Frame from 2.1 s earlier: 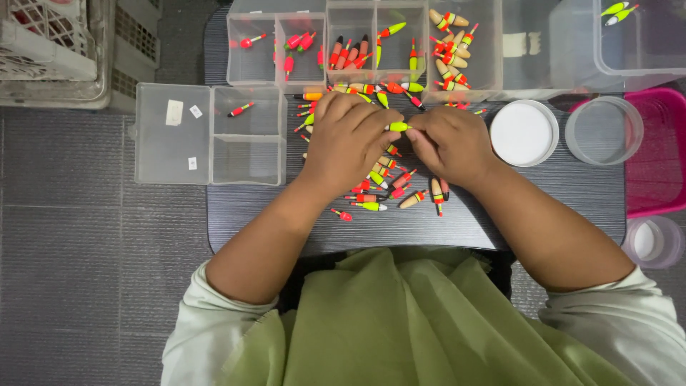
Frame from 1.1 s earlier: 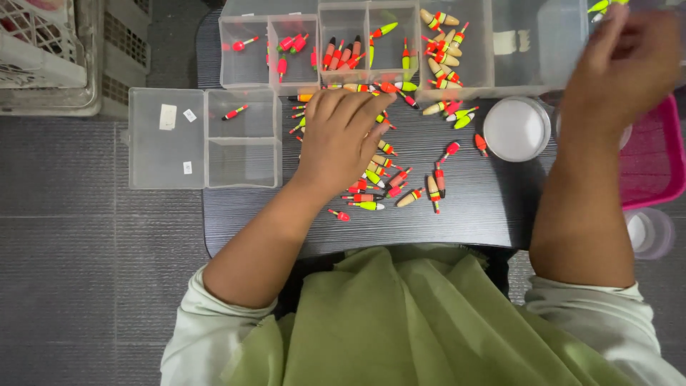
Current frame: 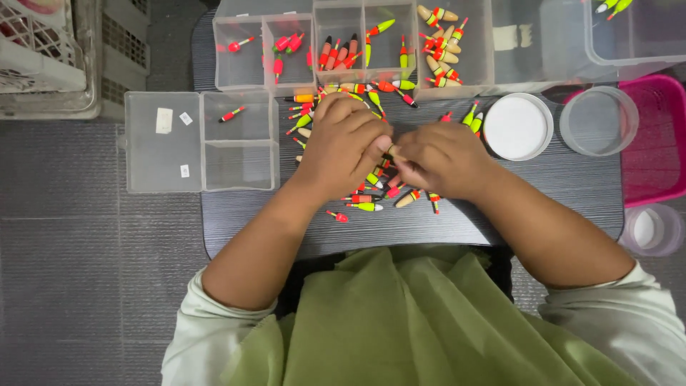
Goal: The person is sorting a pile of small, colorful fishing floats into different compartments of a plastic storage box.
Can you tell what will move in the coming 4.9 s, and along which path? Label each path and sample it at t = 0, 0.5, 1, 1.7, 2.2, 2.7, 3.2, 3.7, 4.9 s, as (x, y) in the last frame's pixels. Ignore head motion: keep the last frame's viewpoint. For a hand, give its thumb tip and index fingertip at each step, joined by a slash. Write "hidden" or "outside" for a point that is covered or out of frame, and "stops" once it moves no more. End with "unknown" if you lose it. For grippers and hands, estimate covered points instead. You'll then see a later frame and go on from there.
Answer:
striped wooden float: (393, 151) (397, 128) (399, 125) (404, 131) (407, 128) (407, 128) (460, 67) stops
slim red and black float: (406, 98) (406, 98) (406, 98) (406, 98) (406, 98) (406, 98) (406, 98) (409, 117) (397, 132)
left hand: (391, 139)/(392, 135) (379, 127)/(382, 123) (379, 127)/(380, 123) (390, 135)/(392, 129) (389, 132)/(390, 125) (390, 131)/(390, 121) (374, 120)/(379, 97) (377, 120)/(384, 104) (391, 133)/(390, 130)
right hand: (398, 163)/(397, 150) (406, 132)/(407, 120) (435, 121)/(453, 95) (413, 132)/(409, 120) (406, 138)/(411, 116) (407, 135)/(412, 118) (433, 94)/(429, 87) (413, 121)/(420, 105) (402, 136)/(405, 124)

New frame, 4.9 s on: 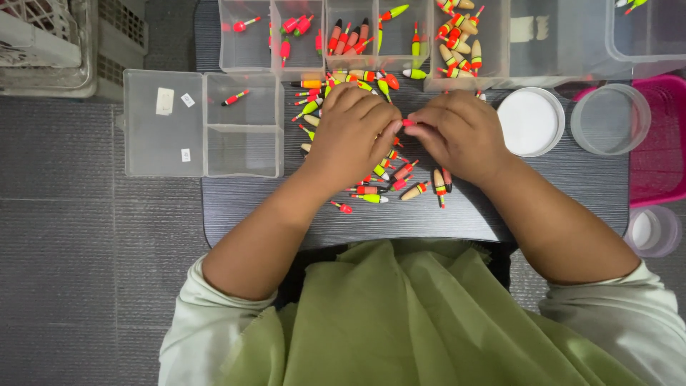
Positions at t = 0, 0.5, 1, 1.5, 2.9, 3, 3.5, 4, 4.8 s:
slim red and black float: (408, 122) (410, 124) (413, 122) (413, 122) (247, 109) stops
left hand: (401, 123)/(398, 119) (401, 124)/(400, 119) (403, 123)/(403, 116) (402, 121)/(403, 115) (400, 137)/(385, 128) (399, 135)/(387, 127) (399, 131)/(389, 116) stops
right hand: (411, 126)/(415, 114) (412, 125)/(420, 117) (415, 127)/(421, 121) (417, 127)/(422, 123) (410, 131)/(411, 122) (410, 134)/(410, 127) (416, 131)/(415, 131) (419, 129)/(416, 128) (421, 130)/(415, 125)

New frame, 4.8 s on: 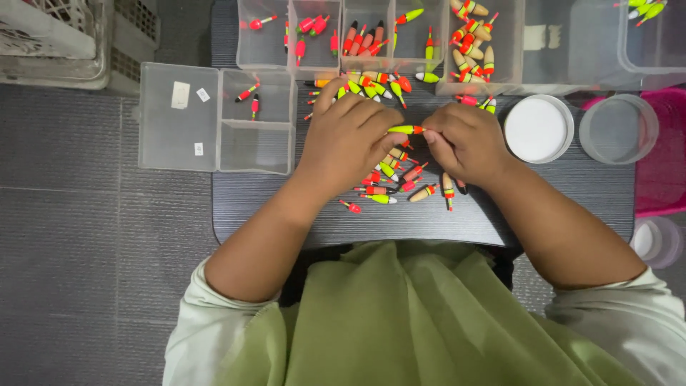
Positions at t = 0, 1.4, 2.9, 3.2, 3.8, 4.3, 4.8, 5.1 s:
yellow float with orange collar: (404, 130) (411, 37) stops
left hand: (408, 134)/(398, 119) (390, 125)/(392, 97) (398, 137)/(393, 127) stops
right hand: (430, 133)/(424, 128) (403, 139)/(410, 126) (416, 136)/(416, 132) stops

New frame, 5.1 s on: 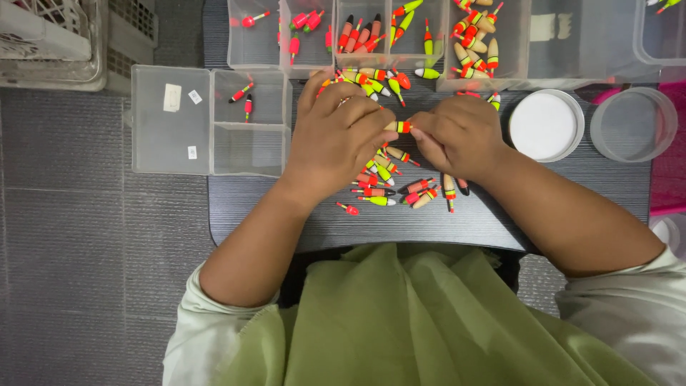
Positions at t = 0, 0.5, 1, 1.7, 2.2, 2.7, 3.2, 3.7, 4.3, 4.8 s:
striped wooden float: (398, 127) (397, 124) (470, 46) (453, 63) stops
yellow float with white tip: (394, 86) (394, 86) (394, 86) (396, 97) (387, 120) (393, 128) stops
left hand: (391, 131)/(391, 119) (393, 131)/(391, 114) (381, 117)/(369, 75) (384, 118)/(374, 79) (385, 122)/(380, 113) (387, 132)/(391, 120) (388, 129)/(387, 118) (395, 132)/(390, 108) (392, 130)/(388, 120) (392, 130)/(388, 121)
right hand: (416, 125)/(416, 121) (417, 124)/(416, 121) (469, 59)/(479, 62) (410, 117)/(416, 116) (412, 122)/(407, 120) (406, 132)/(405, 125) (410, 130)/(409, 127) stops

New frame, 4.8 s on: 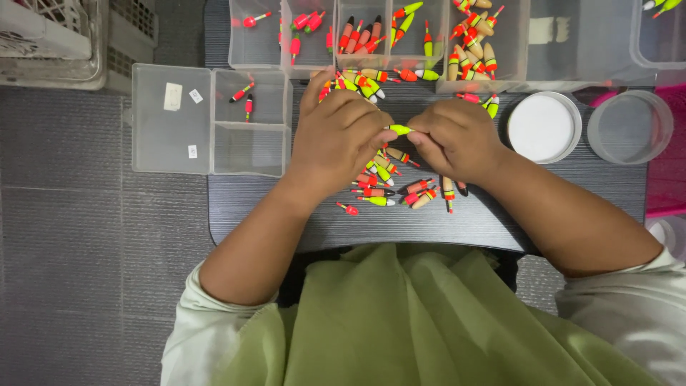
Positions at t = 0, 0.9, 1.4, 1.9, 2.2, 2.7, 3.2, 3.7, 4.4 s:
round red float with black tip: (460, 141) (460, 141) (460, 141) (460, 141) (450, 133) (393, 132) (394, 124) stops
left hand: (392, 132)/(389, 123) (388, 129)/(394, 98) (388, 130)/(392, 101) (386, 127)/(393, 108) (394, 134)/(399, 111) (401, 138)/(389, 126) (398, 128)/(389, 118) (398, 128)/(393, 116) (400, 131)/(393, 111)
right hand: (411, 134)/(414, 131) outside (649, 4)/outside (483, 150)/(468, 134) (456, 135)/(451, 128) (406, 135)/(409, 126) (410, 127)/(405, 124) stops

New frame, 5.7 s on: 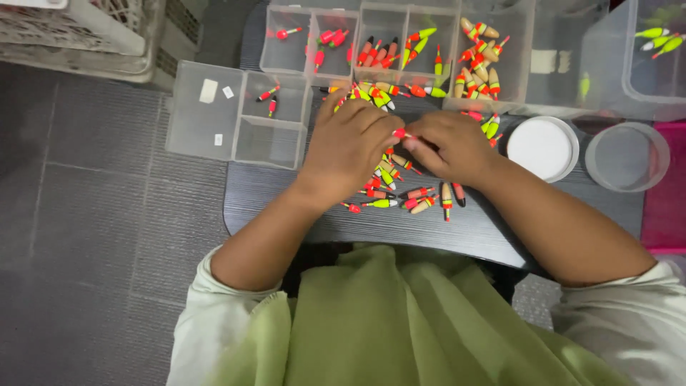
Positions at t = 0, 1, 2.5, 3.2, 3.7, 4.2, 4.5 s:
round red float with black tip: (400, 133) (248, 138) stops
striped wooden float: hidden (402, 132) (399, 124) (393, 130) (473, 45) (467, 48) (467, 48)
left hand: (401, 135)/(399, 125) (403, 130)/(393, 130) (397, 128)/(405, 111) (395, 132)/(400, 117) (387, 120)/(392, 98) (385, 120)/(399, 113) (396, 125)/(399, 113)
right hand: (410, 141)/(409, 133) (411, 134)/(410, 118) (418, 128)/(414, 121) (412, 134)/(410, 125) (468, 75)/(478, 98) (405, 150)/(419, 135) (410, 136)/(419, 127)

